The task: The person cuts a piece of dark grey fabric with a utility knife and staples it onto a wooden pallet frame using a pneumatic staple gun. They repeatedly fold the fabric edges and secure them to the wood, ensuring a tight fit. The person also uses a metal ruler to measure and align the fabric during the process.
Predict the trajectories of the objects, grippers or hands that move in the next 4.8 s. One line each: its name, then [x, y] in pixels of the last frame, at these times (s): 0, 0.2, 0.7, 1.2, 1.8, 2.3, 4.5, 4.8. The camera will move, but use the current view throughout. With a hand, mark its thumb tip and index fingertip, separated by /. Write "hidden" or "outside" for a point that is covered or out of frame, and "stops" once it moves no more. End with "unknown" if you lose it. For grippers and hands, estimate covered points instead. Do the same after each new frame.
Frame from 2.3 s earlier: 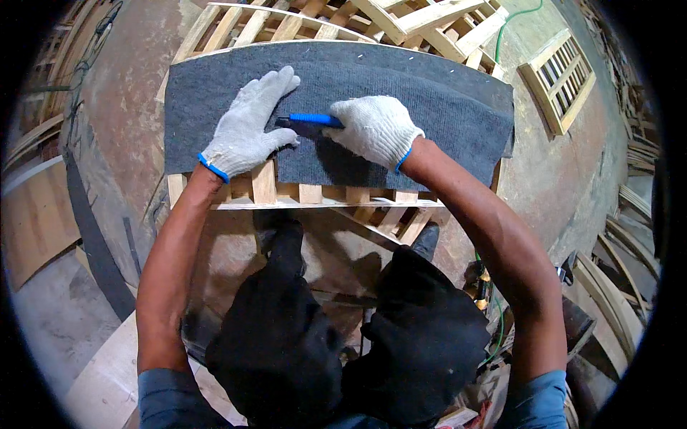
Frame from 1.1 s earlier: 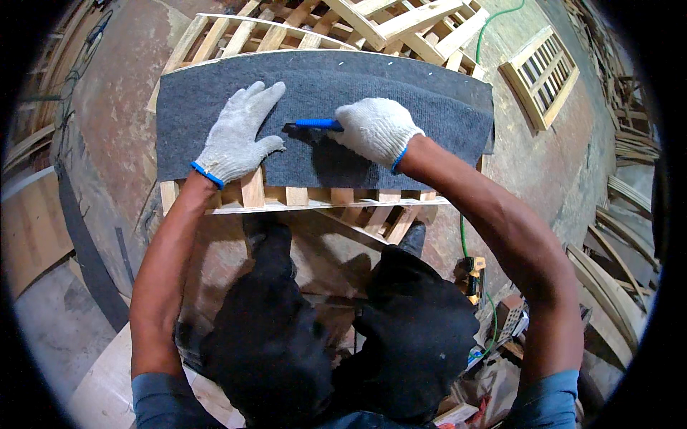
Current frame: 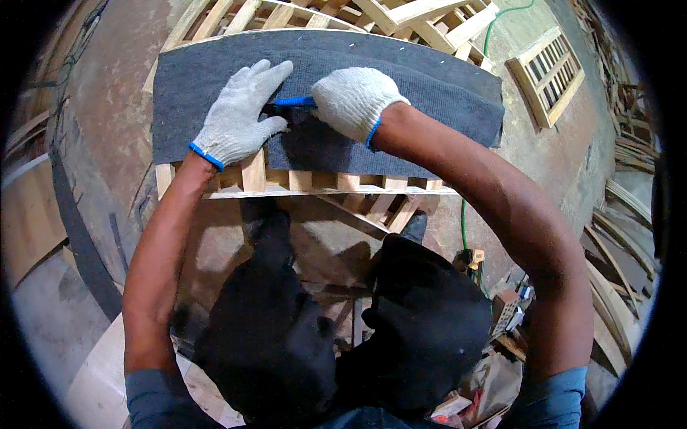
blue utility knife: [299, 103] [311, 101] [374, 109] [426, 121] [468, 136] [506, 218] [464, 244] [464, 244]
dark grey fabric strip: [380, 158] [380, 158] [380, 158] [380, 158] [380, 158] [380, 158] [407, 140] [435, 150]
dark grey fabric strip: [399, 82] [399, 82] [399, 82] [399, 82] [399, 82] [399, 82] [218, 62] [245, 91]
left hand: [279, 120]/[289, 66] [279, 121]/[291, 67] [277, 121]/[289, 69] [272, 121]/[288, 70] [269, 121]/[283, 71] [291, 99]/[299, 52] [226, 69]/[221, 37] [384, 161]/[422, 125]
right hand: [326, 108]/[331, 107] [338, 108]/[343, 104] [407, 118]/[410, 118] [457, 130]/[458, 132] [489, 146]/[493, 146] [512, 222]/[521, 225] [469, 161]/[446, 170] [464, 162]/[437, 174]

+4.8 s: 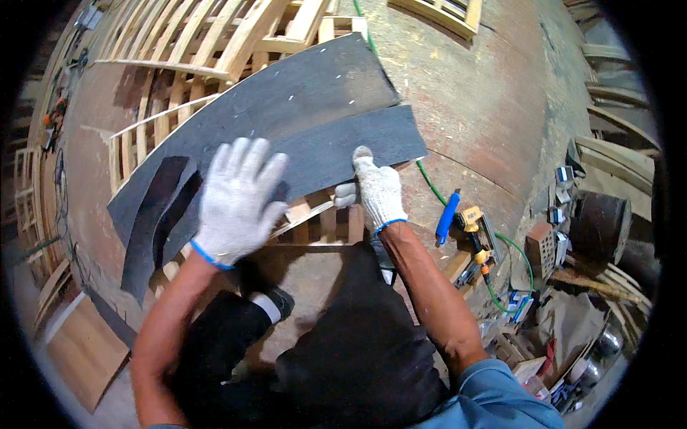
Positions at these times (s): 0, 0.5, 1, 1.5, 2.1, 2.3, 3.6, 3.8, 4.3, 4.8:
yellow pneumatic staple gun: [476, 233] [476, 233] [476, 233] [476, 233] [476, 233] [476, 233] [476, 233] [476, 233] [471, 228] [485, 209]
dark grey fabric strip: [339, 148] [329, 154] [323, 168] [326, 168] [326, 171] [326, 172] [327, 178] [332, 175] [326, 182] [326, 182]
right hand: [361, 146]/[349, 172] [417, 133]/[414, 134] [411, 145]/[414, 137] [410, 145]/[414, 137] [414, 142]/[412, 138] [414, 143]/[415, 139] [415, 155]/[419, 140] [444, 181]/[447, 170] [463, 239]/[476, 224] [476, 215]/[477, 211]

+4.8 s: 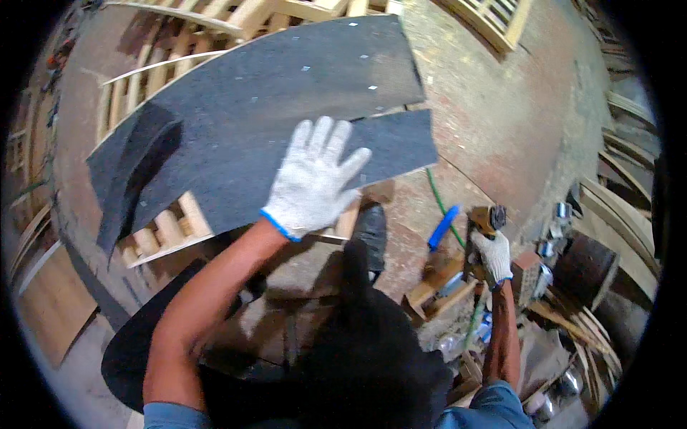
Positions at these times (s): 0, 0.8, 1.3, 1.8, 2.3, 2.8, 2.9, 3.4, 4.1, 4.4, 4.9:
yellow pneumatic staple gun: [486, 231] [465, 168] [464, 147] [469, 197] [435, 183] [421, 203] [419, 201] [354, 167] [357, 209] [289, 184] [319, 221]
left hand: [356, 193]/[365, 154] [355, 194]/[368, 154] [356, 194]/[368, 154] [348, 200]/[361, 158] [237, 248]/[247, 214] [219, 252]/[232, 220] [217, 253]/[231, 220] [216, 250]/[228, 219] [215, 246]/[227, 219] stops
right hand: [476, 234]/[477, 230] [449, 176]/[453, 174] [449, 155]/[454, 160] [454, 203]/[458, 200] [418, 191]/[425, 182] [418, 207]/[421, 204] [416, 207]/[419, 206] [367, 181]/[375, 163] [373, 229]/[374, 217] [324, 197]/[334, 193] [345, 237]/[348, 231]

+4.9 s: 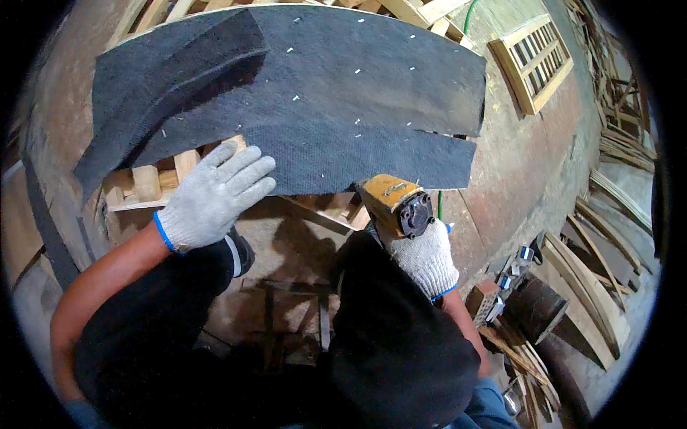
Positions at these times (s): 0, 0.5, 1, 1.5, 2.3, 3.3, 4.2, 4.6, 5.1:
yellow pneumatic staple gun: [395, 210] [371, 174] [342, 155] [343, 184] [363, 204] [454, 231] [445, 233] stops
dark grey fabric strip: [167, 88] [167, 88] [167, 88] [167, 88] [83, 98] [88, 86] [138, 56] [227, 108] [218, 145]
left hand: [239, 206]/[268, 181] [236, 204]/[261, 183] [235, 204]/[259, 184] [236, 198]/[259, 173] [101, 143]/[73, 122] [108, 143]/[111, 143] [139, 117]/[138, 126] [177, 148]/[190, 119] [153, 163]/[152, 151]
right hand: [386, 230]/[386, 225] [358, 199]/[362, 186] [332, 170]/[336, 156] [338, 205]/[340, 188] [361, 232]/[365, 214] [446, 231]/[453, 233] [478, 127]/[465, 119] [362, 111]/[373, 49] [366, 149]/[370, 141]

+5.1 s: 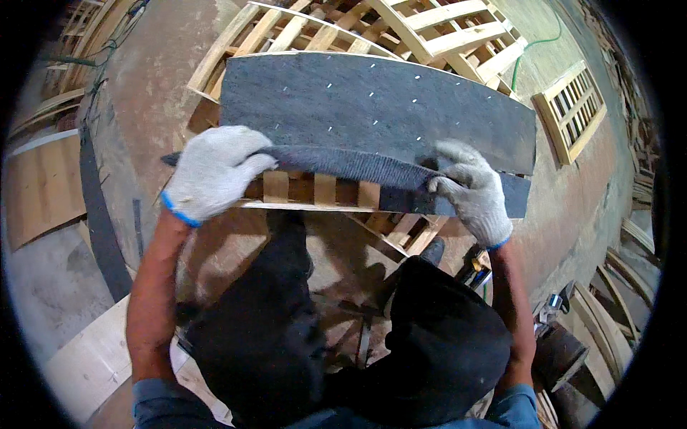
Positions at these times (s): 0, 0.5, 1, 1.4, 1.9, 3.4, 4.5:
dark grey fabric strip: [317, 161] [349, 182] [343, 205] [340, 225] [351, 210] [337, 175] [333, 179]
left hand: [270, 160]/[268, 150] [276, 146]/[271, 116] [211, 179]/[209, 179] [198, 199]/[201, 202] [232, 207]/[232, 202] [229, 158]/[222, 157] [234, 166]/[240, 140]
right hand: [438, 182]/[442, 177] [428, 160]/[439, 167] [448, 182]/[446, 203] [451, 194]/[447, 220] [475, 172]/[465, 187] [436, 156]/[446, 147] [438, 161]/[447, 147]

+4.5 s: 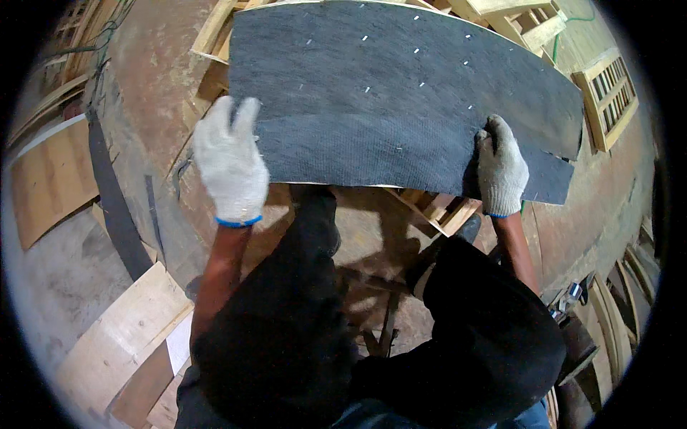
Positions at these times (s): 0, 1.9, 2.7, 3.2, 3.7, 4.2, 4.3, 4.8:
yellow pneumatic staple gun: [526, 253] [526, 253] [506, 250] [513, 259] [508, 254] [526, 214] [527, 201] [527, 201]
dark grey fabric strip: [371, 151] [404, 155] [392, 150] stops
left hand: [247, 136]/[253, 104] [372, 190]/[401, 151] [390, 192]/[427, 160] [417, 194]/[450, 164] [431, 195]/[463, 170] stops
right hand: [485, 133]/[495, 118] [505, 155]/[524, 144] [490, 251]/[499, 256] [502, 267]/[504, 270] [496, 277]/[499, 266] [507, 236]/[510, 227] [509, 221]/[510, 216] [509, 215]/[508, 209]

